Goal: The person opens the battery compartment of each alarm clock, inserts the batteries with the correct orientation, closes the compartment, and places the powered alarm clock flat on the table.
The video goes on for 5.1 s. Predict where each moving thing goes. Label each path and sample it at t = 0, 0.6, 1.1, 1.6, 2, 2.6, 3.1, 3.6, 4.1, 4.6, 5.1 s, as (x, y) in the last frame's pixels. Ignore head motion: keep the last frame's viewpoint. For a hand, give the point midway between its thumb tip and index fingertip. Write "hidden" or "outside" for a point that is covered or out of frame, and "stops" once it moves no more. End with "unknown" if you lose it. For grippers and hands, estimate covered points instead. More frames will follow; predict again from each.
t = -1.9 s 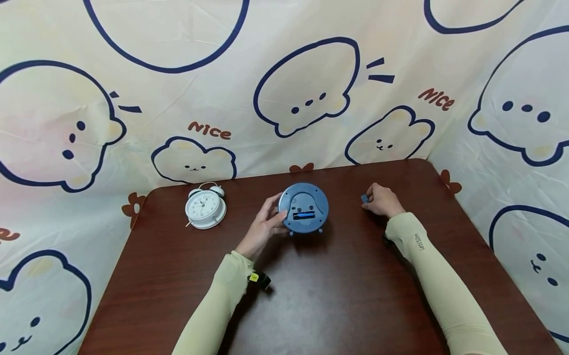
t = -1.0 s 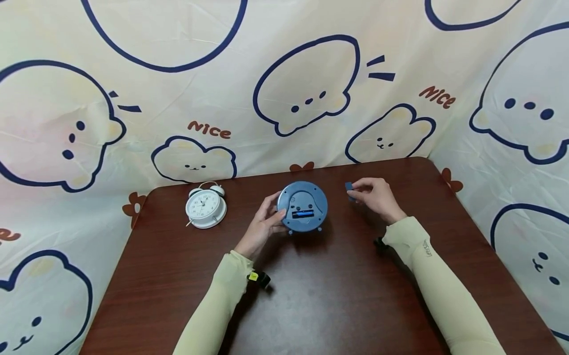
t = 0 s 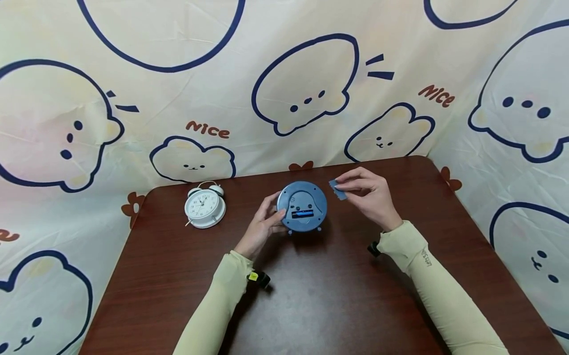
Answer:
blue battery cover: (338, 189) (334, 188) (330, 191) (315, 200) (305, 208) (301, 212) stops
right hand: (333, 189) (328, 189) (325, 194) (313, 206) (305, 213) (299, 219) (299, 219) (299, 218) (302, 217) (298, 224) (298, 223)

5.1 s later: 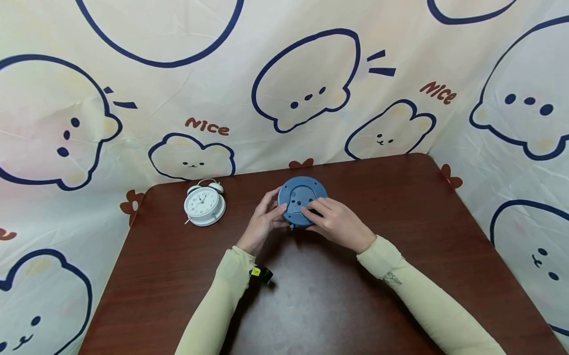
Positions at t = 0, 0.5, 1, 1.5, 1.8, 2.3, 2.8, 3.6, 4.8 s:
blue round alarm clock: (302, 201) (302, 202) (302, 202) (301, 202) (301, 204) (302, 207) (299, 208) (298, 216) (302, 210)
left hand: (280, 195) (279, 195) (279, 196) (278, 196) (280, 197) (283, 199) (280, 200) (286, 206) (292, 209)
right hand: (299, 222) (298, 222) (299, 223) (296, 211) (293, 208) (295, 208) (295, 206) (293, 214) (293, 214)

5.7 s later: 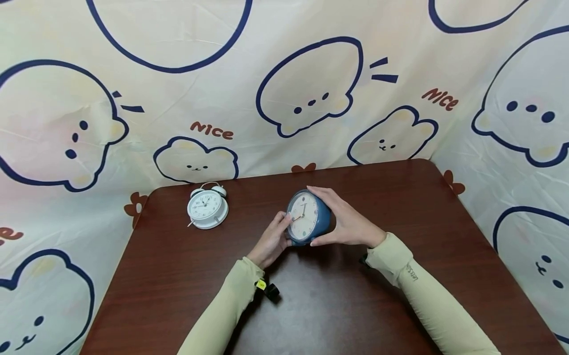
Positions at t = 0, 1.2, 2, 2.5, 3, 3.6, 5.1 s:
blue round alarm clock: (308, 217) (303, 207) (301, 206) (284, 196) (275, 202) (267, 202) (249, 194)
left hand: (285, 217) (277, 205) (283, 215) (271, 203) (258, 205) (251, 205) (237, 201)
right hand: (304, 215) (311, 209) (310, 206) (291, 195) (280, 199) (272, 199) (255, 197)

